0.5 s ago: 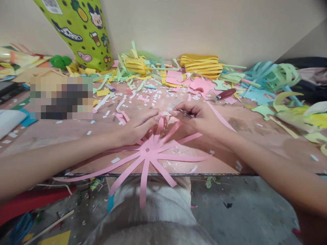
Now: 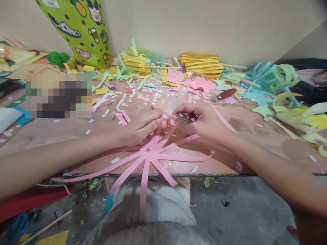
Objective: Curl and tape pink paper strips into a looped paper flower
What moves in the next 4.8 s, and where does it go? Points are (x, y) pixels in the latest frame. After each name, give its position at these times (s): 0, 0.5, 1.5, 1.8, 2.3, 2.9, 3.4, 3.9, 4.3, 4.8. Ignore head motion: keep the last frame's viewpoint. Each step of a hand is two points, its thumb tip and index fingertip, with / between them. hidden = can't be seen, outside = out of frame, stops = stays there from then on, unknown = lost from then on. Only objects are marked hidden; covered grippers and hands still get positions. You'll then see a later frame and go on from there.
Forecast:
small metal snips: (188, 118) (186, 119) (184, 119) (183, 120) (185, 119) (187, 119) (194, 110) (185, 103) (178, 111) (176, 113)
thin white tape roll: (171, 121) (171, 123) (170, 122) (169, 123) (170, 121) (171, 120) (173, 115) (170, 107) (170, 104) (171, 103)
left hand: (163, 119)/(167, 127) (166, 121)/(171, 128) (167, 123)/(169, 129) (169, 121)/(164, 130) (167, 115)/(163, 119) (165, 115)/(161, 117) (171, 122)/(173, 128) (166, 107)/(168, 114) (166, 109)/(168, 116) (167, 113)/(166, 123)
right hand: (175, 123)/(170, 119) (174, 124)/(170, 121) (172, 121)/(169, 120) (174, 123)/(169, 121) (181, 118)/(169, 114) (181, 111)/(167, 90) (180, 107)/(169, 92) (182, 97)/(181, 105) (174, 102)/(175, 116) (170, 108)/(177, 119)

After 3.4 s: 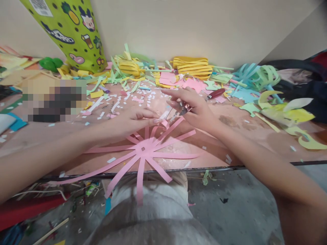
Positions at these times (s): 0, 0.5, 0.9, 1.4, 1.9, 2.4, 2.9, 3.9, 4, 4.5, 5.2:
small metal snips: (184, 109) (176, 103) (169, 110) (167, 112) (165, 112) (165, 113) (165, 113) (180, 98) (183, 103) (191, 88) (193, 102)
thin white tape roll: (165, 114) (162, 108) (162, 104) (163, 104) (162, 104) (162, 103) (162, 104) (167, 108) (163, 113) (171, 97) (169, 99)
left hand: (163, 121)/(166, 127) (158, 107)/(161, 114) (158, 109)/(161, 116) (159, 113)/(159, 122) (158, 115)/(162, 122) (158, 116)/(163, 122) (158, 115)/(164, 121) (158, 116)/(160, 121) (154, 110)/(156, 114) (171, 125)/(169, 121) (158, 104)/(154, 111)
right hand: (171, 106)/(160, 94) (171, 97)/(173, 106) (165, 102)/(167, 115) (161, 108)/(169, 118) (160, 110)/(166, 119) (161, 111)/(168, 121) (160, 111)/(168, 121) (171, 101)/(173, 103) (170, 103)/(175, 106) (180, 87)/(184, 96) (177, 101)/(178, 100)

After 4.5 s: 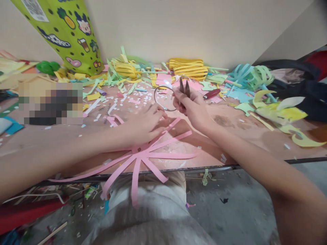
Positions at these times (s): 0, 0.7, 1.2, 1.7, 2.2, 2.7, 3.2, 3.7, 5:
small metal snips: (184, 89) (186, 103) (175, 125) (170, 118) (175, 117) (175, 119) (175, 120) (175, 120) (177, 117)
thin white tape roll: (166, 98) (163, 100) (163, 109) (161, 122) (161, 126) (162, 127) (162, 127) (162, 128) (165, 127)
left hand: (167, 125)/(165, 121) (153, 105)/(149, 112) (143, 115)/(147, 119) (146, 116)/(143, 124) (143, 119)/(152, 128) (143, 124)/(154, 130) (146, 125)/(154, 131) (146, 126)/(153, 136) (152, 123)/(150, 134)
right hand: (174, 88)/(178, 97) (171, 101)/(172, 101) (169, 126)/(167, 122) (161, 123)/(152, 119) (155, 122)/(159, 121) (158, 128)/(160, 125) (156, 128)/(159, 125) (157, 128)/(159, 125) (160, 126)/(154, 118)

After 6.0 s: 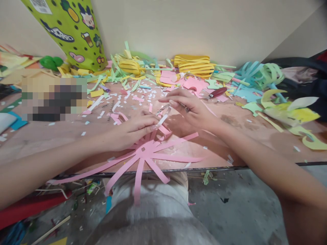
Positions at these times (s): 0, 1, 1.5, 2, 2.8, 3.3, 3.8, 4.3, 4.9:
small metal snips: (185, 108) (166, 112) (164, 114) (160, 114) (159, 114) (159, 114) (159, 115) (191, 93) (180, 108)
thin white tape roll: (163, 117) (160, 110) (158, 107) (157, 107) (156, 108) (157, 109) (157, 108) (159, 110) (157, 108)
right hand: (172, 105)/(159, 103) (165, 109)/(168, 120) (163, 110)/(163, 120) (160, 110)/(159, 121) (157, 112)/(155, 120) (157, 112)/(159, 122) (156, 112)/(161, 123) (170, 103)/(175, 97) (167, 111)/(171, 109)

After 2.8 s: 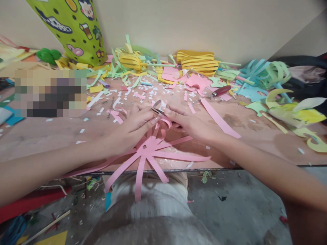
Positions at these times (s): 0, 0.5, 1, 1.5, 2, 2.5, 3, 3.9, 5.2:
pink paper strip flower: (145, 146) (145, 146) (144, 146) (144, 147) (145, 147) (143, 156) (136, 138) (135, 144) (136, 145)
small metal snips: (161, 112) (161, 112) (161, 113) (196, 90) (182, 106) (184, 93) (190, 87) (180, 96) (174, 116)
thin white tape roll: (158, 106) (159, 106) (159, 106) (161, 108) (159, 106) (171, 100) (179, 97) (174, 108) (167, 119)
left hand: (161, 118)/(155, 132) (160, 119)/(156, 132) (161, 118)/(155, 131) (157, 118)/(155, 129) (150, 109)/(155, 106) (133, 133)/(125, 132) (124, 120)/(115, 122) (165, 116)/(152, 118) (157, 114)/(154, 118)
right hand: (159, 109)/(156, 118) (159, 109)/(161, 121) (158, 110)/(163, 121) (173, 101)/(179, 95) (169, 109)/(173, 107) (171, 98)/(180, 97) (178, 91)/(187, 91) (175, 99)/(181, 99) (171, 118)/(159, 114)

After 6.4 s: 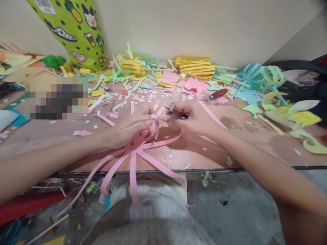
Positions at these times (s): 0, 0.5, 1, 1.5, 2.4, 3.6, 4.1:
left hand: (153, 122)/(156, 133) (152, 125)/(162, 127) (153, 125)/(163, 126) (153, 124)/(162, 129) (153, 125)/(165, 126) (155, 116)/(153, 125) (155, 119)/(149, 128)
right hand: (168, 120)/(171, 124) (165, 121)/(168, 125) (166, 122)/(169, 126) (164, 122)/(170, 126) (165, 123)/(172, 127) (169, 116)/(173, 120) (181, 116)/(160, 96)

